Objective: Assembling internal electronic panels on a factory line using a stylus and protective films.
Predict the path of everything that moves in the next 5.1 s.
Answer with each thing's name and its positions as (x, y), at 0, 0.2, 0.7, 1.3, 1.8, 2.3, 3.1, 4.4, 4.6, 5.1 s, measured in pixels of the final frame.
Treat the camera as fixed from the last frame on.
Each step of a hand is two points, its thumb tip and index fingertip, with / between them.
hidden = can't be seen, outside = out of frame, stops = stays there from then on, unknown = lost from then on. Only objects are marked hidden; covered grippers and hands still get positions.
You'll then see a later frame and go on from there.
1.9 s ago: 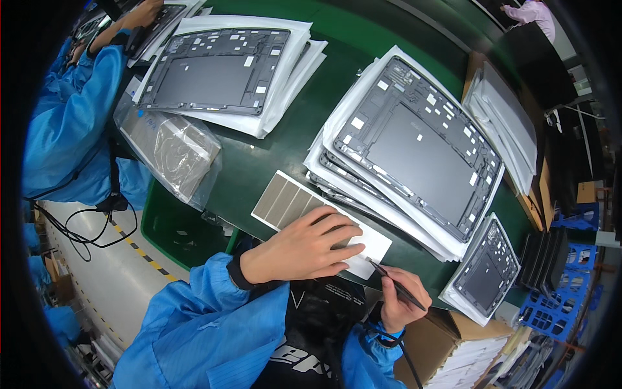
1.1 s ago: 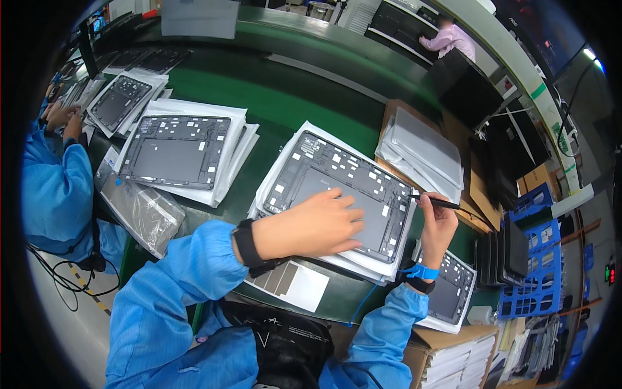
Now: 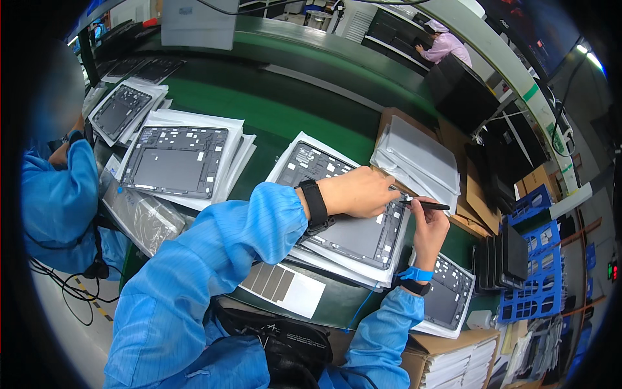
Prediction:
black tweezers: (427, 204) (428, 206) (414, 214) (410, 211) (421, 215) (431, 240) (316, 319) (324, 319) (329, 320) (327, 313)
gray tablet panel on white foam sheet: (342, 204) (342, 204) (342, 204) (329, 200) (237, 157) (182, 150) (180, 156) stops
left hand: (381, 210)/(391, 193) (381, 211)/(395, 197) (386, 214)/(393, 197) (270, 190)/(256, 189) (164, 129)/(166, 134) (127, 148)/(123, 155) (277, 307)/(289, 288) (278, 312)/(297, 293) (279, 313)/(298, 294) (278, 311)/(296, 298)
right hand: (415, 201)/(415, 200) (417, 200)/(418, 200) (414, 216)/(410, 201) (411, 217)/(411, 203) (418, 214)/(421, 203) (434, 221)/(424, 213) (299, 318)/(307, 308) (308, 316)/(313, 309) (309, 316)/(316, 309) (310, 311)/(315, 304)

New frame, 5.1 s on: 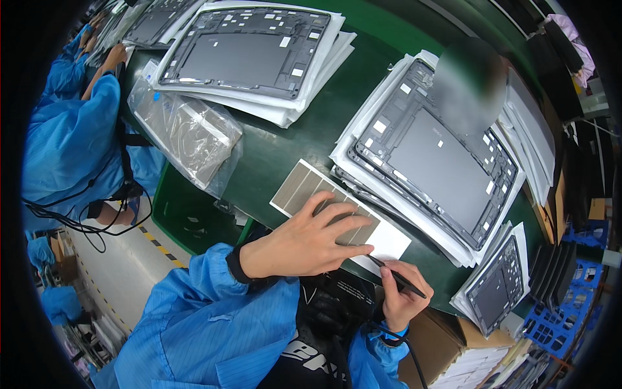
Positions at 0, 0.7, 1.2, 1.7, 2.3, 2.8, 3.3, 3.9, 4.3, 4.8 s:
black tweezers: (398, 277) (447, 304) (533, 199) (527, 192) (524, 189) (530, 196) (501, 190) (504, 191) (500, 191) (499, 189)
gray tablet panel on white foam sheet: (439, 154) (439, 154) (439, 154) (439, 154) (439, 154) (439, 154) (439, 154) (444, 147) (439, 140) (298, 77)
left hand: (342, 261)/(370, 251) (336, 264)/(377, 245) (476, 180)/(496, 170) (470, 177)/(494, 165) (474, 176)/(497, 163) (476, 179)/(495, 163) (371, 95)/(363, 70) (388, 101)/(371, 103) (395, 96)/(369, 102) (186, 41)/(197, 35)
right hand: (380, 269)/(388, 263) (431, 292)/(437, 288) (524, 187)/(525, 184) (519, 180)/(519, 179) (516, 179)/(517, 178) (523, 185)/(521, 185) (497, 200)/(502, 174) (502, 203)/(508, 175) (497, 201)/(506, 172) (499, 199)/(513, 170)

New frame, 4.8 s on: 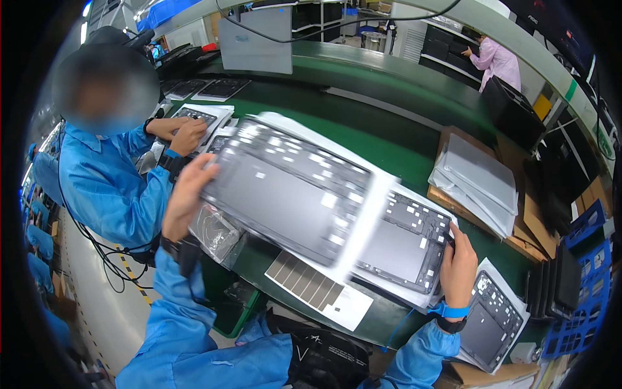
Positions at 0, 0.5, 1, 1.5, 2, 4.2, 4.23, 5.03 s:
black tweezers: (451, 240) (475, 251) (381, 324) (374, 327) (401, 325) (483, 239) (483, 237) (444, 245)
gray tablet panel on white foam sheet: (284, 190) (234, 163) stops
gray tablet panel on white foam sheet: (400, 236) (400, 236) (400, 236) (400, 236) (400, 236) (400, 236) (400, 236) (383, 235)
left hand: (214, 161)/(220, 158) (186, 160)/(183, 158) (316, 305)/(330, 291) (328, 318)/(343, 303) (330, 317)/(349, 304) (429, 250)/(441, 229) (429, 249)/(441, 228) (321, 231)/(308, 228)
right hand: (454, 248)/(459, 220) (470, 245)/(471, 229) (370, 321)/(374, 317) (357, 325)/(365, 318) (385, 321)/(392, 317) (473, 229)/(473, 233) (473, 229)/(473, 233) (451, 252)/(445, 229)

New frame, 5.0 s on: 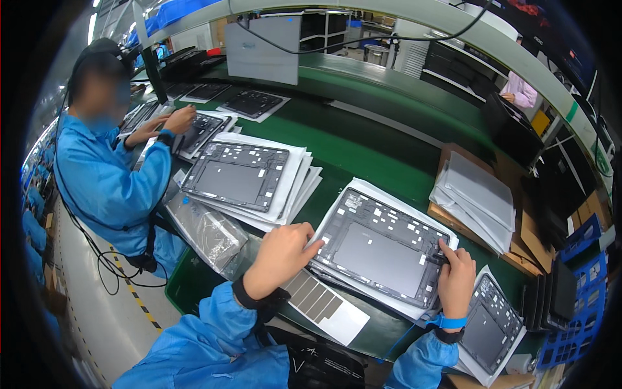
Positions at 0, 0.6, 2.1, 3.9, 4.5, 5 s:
black tweezers: (440, 259) (451, 255) (360, 333) (374, 339) stops
gray tablet panel on white foam sheet: (381, 248) (340, 219) (243, 170) stops
left hand: (321, 243)/(308, 240) (266, 176)/(270, 183) (325, 322)/(339, 307) (324, 328)/(344, 315) (325, 327)/(342, 318) (326, 329)/(342, 321)
right hand: (448, 265)/(442, 244) (456, 265)/(453, 244) (346, 332)/(355, 325) (361, 334)/(368, 330) (357, 337)/(365, 334) (358, 338)/(367, 334)

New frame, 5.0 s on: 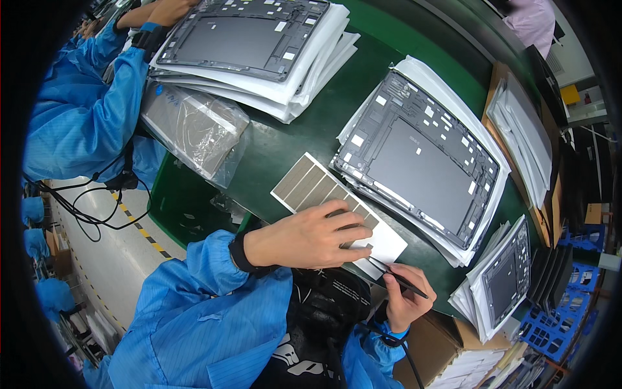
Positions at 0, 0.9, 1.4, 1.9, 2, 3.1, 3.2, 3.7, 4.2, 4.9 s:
black tweezers: (400, 279) (542, 199) (517, 181) (517, 200) (513, 202) (508, 206) stops
gray tablet panel on white foam sheet: (420, 159) (420, 159) (420, 159) (420, 159) (420, 159) (420, 159) (420, 159) (420, 159) (406, 159) (407, 162)
left hand: (346, 259)/(368, 251) (431, 211)/(458, 202) (450, 180)/(461, 169) (446, 193)/(469, 189) (442, 196)/(465, 193) (430, 199)/(442, 200) (429, 199)/(441, 200) (430, 199)/(442, 200) (449, 193)/(452, 185) (450, 188)/(464, 175)
right hand: (383, 273)/(394, 269) (532, 191)/(534, 185) (507, 177)/(507, 175) (511, 189)/(514, 191) (508, 193)/(511, 194) (499, 192)/(502, 201) (496, 192)/(500, 200) (496, 191)/(499, 197) (497, 200)/(501, 199) (499, 200)/(504, 198)

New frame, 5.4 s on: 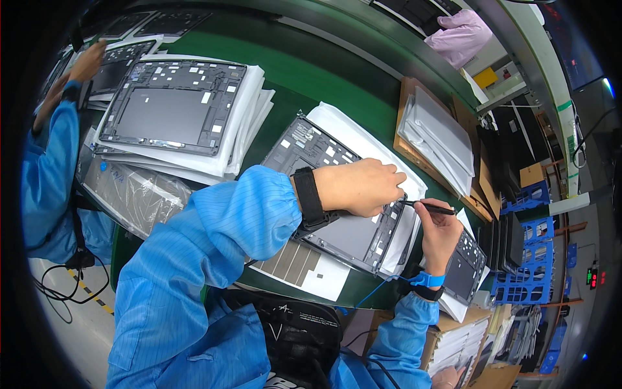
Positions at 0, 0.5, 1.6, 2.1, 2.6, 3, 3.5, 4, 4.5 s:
black tweezers: (430, 207) (427, 209) (417, 243) (400, 220) (377, 272) (394, 265) (392, 265) (416, 295) (356, 290)
gray tablet panel on white foam sheet: (332, 196) (332, 196) (332, 196) (328, 196) (331, 190) (341, 197) (332, 180) (166, 89) (181, 102)
left hand: (375, 208)/(388, 194) (375, 209)/(390, 194) (296, 184)/(294, 163) (253, 188)/(241, 191) (262, 181)/(258, 191) (267, 176)/(259, 169) (259, 143)/(265, 151) (101, 95)/(105, 106) (263, 243)/(274, 225)
right hand: (418, 204)/(423, 201) (417, 207)/(423, 202) (426, 241)/(431, 227) (405, 235)/(405, 204) (365, 265)/(369, 280) (387, 255)/(380, 273) (385, 254)/(377, 274) (430, 273)/(404, 272) (341, 290)/(351, 283)

